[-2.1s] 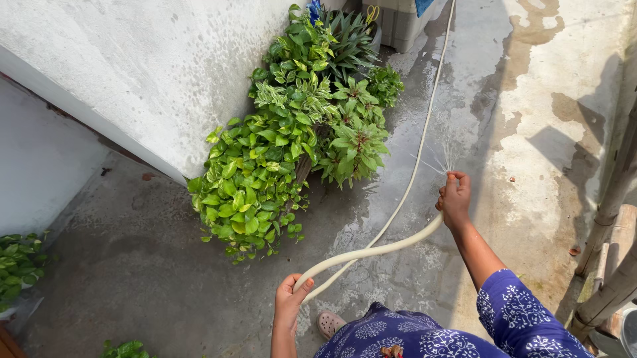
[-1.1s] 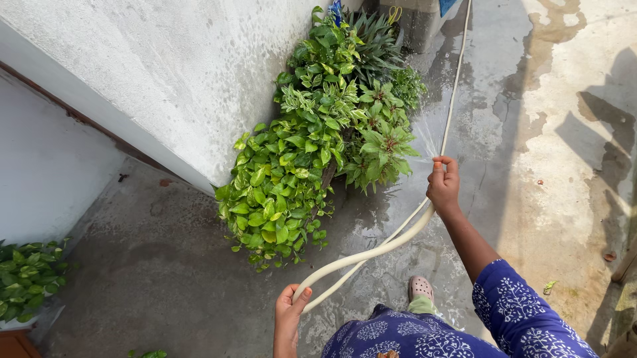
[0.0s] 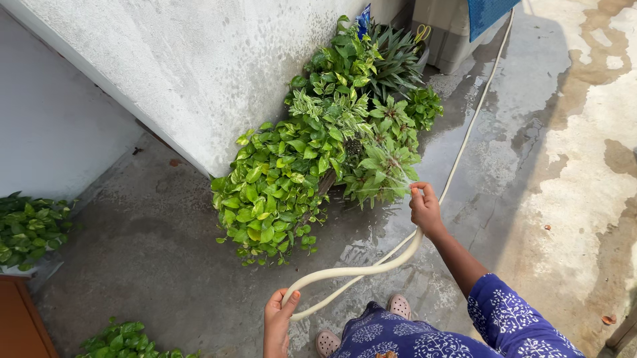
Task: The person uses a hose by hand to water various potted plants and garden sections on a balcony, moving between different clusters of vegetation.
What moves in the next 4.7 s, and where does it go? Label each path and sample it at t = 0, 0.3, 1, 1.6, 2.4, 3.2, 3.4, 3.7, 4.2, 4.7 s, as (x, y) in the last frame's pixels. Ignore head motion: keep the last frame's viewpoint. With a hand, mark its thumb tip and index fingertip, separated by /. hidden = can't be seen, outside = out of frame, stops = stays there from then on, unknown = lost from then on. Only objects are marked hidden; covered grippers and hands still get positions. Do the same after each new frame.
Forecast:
cream garden hose: (362, 271) (365, 261) (355, 293) (355, 274) (369, 269) (397, 265) (401, 261) (403, 260) (393, 268) (388, 270)
left hand: (297, 291)/(296, 295) (302, 292)/(301, 296) (294, 303)/(295, 306) (288, 295)/(289, 297) (298, 285)/(298, 288) (325, 266)/(322, 269) (328, 266)/(325, 269) (330, 268)/(327, 271) (323, 275)/(320, 278) (318, 282)/(316, 285)
right hand: (413, 190)/(411, 189) (435, 182)/(434, 182) (383, 218)/(380, 220) (401, 202)/(400, 203) (432, 199)/(431, 201) (475, 218)/(474, 218) (493, 207)/(492, 207) (497, 205)/(495, 205) (471, 196)/(468, 194) (459, 191)/(455, 189)

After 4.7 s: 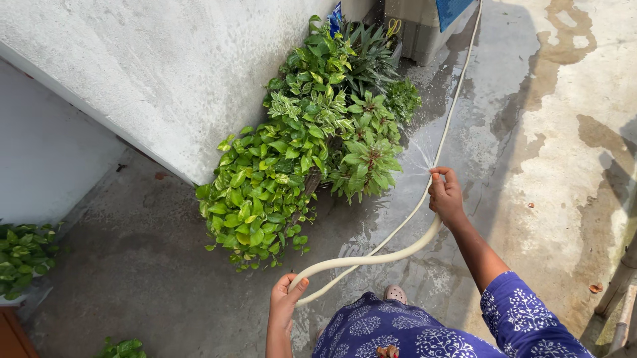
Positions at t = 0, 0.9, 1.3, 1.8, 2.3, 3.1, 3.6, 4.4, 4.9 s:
cream garden hose: (373, 260) (345, 277) (321, 298) (249, 344) outside (142, 281) (143, 268) (138, 273) (161, 293)
left hand: (306, 278)/(305, 281) (285, 312)/(286, 315) outside outside outside (163, 357)/(175, 353) (160, 343)/(175, 338) (160, 343)/(174, 338) outside
right hand: (434, 176)/(431, 174) (373, 189)/(372, 189) (309, 203)/(308, 205) (212, 237)/(210, 238) (104, 286)/(103, 285) (63, 220)/(63, 222) (69, 212)/(67, 215) (67, 217)/(65, 218) (85, 254)/(88, 256)

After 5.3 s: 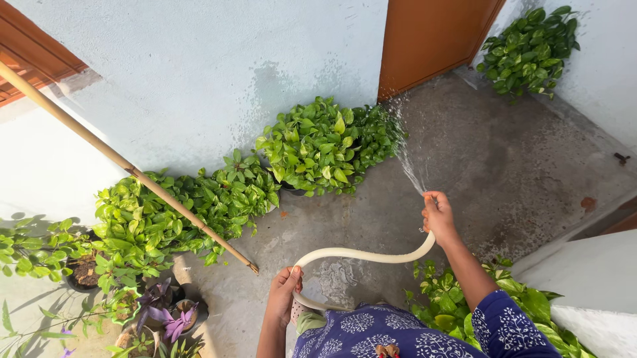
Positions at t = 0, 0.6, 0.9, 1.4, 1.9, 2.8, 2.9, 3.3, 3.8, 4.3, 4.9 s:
cream garden hose: (370, 257) (380, 262) (378, 266) (382, 272) (383, 273) (327, 268) (320, 274) (291, 292) (259, 299) (231, 301) (233, 298)
left hand: (298, 268)/(302, 274) (308, 268)/(313, 276) (306, 268)/(311, 276) (308, 277)/(312, 284) (308, 275)/(312, 281) (253, 289)/(261, 297) (246, 295)/(253, 302) (228, 315)/(232, 320) (196, 334)/(208, 341) (181, 351)/(197, 355) (189, 344)/(206, 348)
right hand: (430, 195)/(428, 195) (432, 213)/(430, 214) (428, 208)/(424, 208) (419, 210)/(415, 211) (433, 207)/(431, 206) (360, 213)/(360, 215) (354, 205)/(354, 206) (312, 215)/(312, 216) (256, 222)/(254, 222) (210, 225)/(210, 220) (193, 231)/(194, 227)

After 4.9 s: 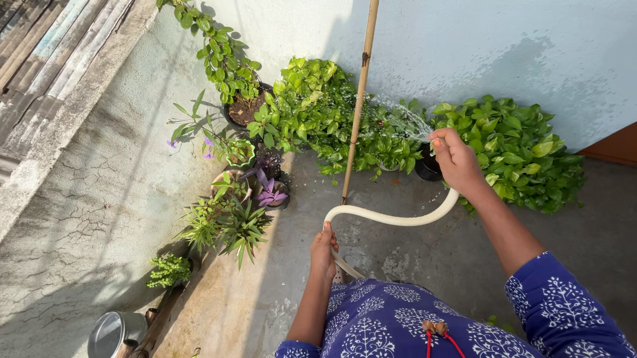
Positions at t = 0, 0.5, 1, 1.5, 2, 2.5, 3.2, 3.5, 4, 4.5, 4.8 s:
cream garden hose: (400, 221) (381, 214) (382, 240) (363, 245) (353, 247) (361, 225) (375, 206) (380, 202) (372, 204) (380, 213) (389, 220)
left hand: (325, 223)/(332, 236) (313, 229)/(320, 242) (316, 233)/(324, 244) (302, 247)/(313, 255) (292, 254)/(306, 263) (297, 242)/(310, 253) (309, 219)/(321, 233) (313, 209)/(323, 224) (310, 199)/(316, 214) (321, 191)/(325, 206) (330, 191)/(333, 205)
right hand: (433, 146)/(430, 143) (410, 131)/(405, 126) (366, 185)/(364, 185) (333, 187)/(329, 187) (319, 188)/(317, 186) (356, 157)/(357, 154) (411, 124)/(409, 120) (417, 129)/(415, 126) (419, 143)/(417, 140) (428, 162)/(428, 159) (443, 173)/(441, 171)

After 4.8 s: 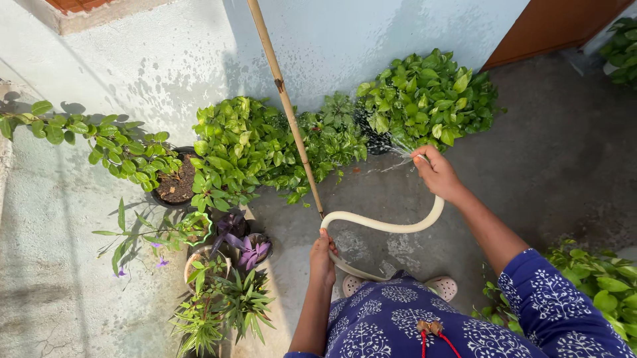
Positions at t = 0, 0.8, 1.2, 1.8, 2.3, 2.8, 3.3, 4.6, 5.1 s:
cream garden hose: (393, 228) (406, 225) (390, 221) (392, 219) (394, 222) (393, 226) (389, 232) (398, 219) (410, 207)
left hand: (321, 230)/(330, 241) (335, 231)/(346, 241) (324, 240)/(338, 250) (323, 236)/(337, 246) (324, 235)/(337, 246) (323, 235)/(337, 245) (321, 235)/(336, 245) (329, 227)/(341, 238) (340, 222)/(347, 235)
right hand: (416, 160)/(413, 158) (419, 152)/(414, 150) (404, 143)/(400, 141) (405, 145)/(402, 141) (400, 153)/(396, 150) (401, 151)/(397, 147) (396, 155)/(392, 150) (423, 162)/(422, 158) (450, 163)/(452, 160)

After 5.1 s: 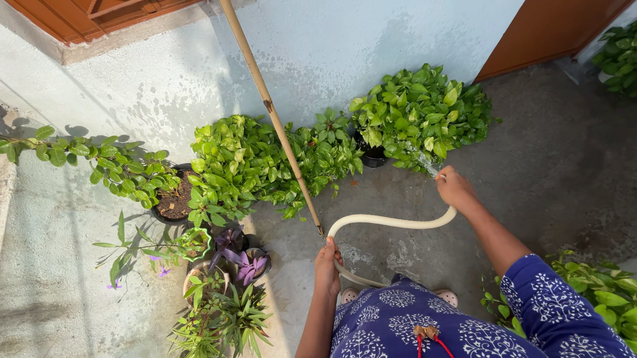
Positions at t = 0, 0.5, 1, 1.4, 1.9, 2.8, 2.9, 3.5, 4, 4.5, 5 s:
cream garden hose: (398, 223) (402, 234) (397, 242) (408, 235) (449, 232) (543, 240) (543, 233) (512, 225) (515, 299) outside outside
left hand: (328, 238)/(336, 251) (334, 230)/(343, 242) (331, 231)/(341, 242) (337, 227)/(346, 240) (373, 218)/(379, 233) (479, 194)/(478, 207) (480, 185)/(479, 199) (489, 163)/(480, 173) (541, 226)/(525, 226) outside outside
right hand: (437, 178)/(439, 175) (417, 181)/(413, 183) (412, 170)/(406, 166) (444, 164)/(440, 159) (498, 179)/(498, 176) (602, 222)/(597, 221) (616, 220)/(610, 218) (559, 266)/(554, 268) outside outside outside

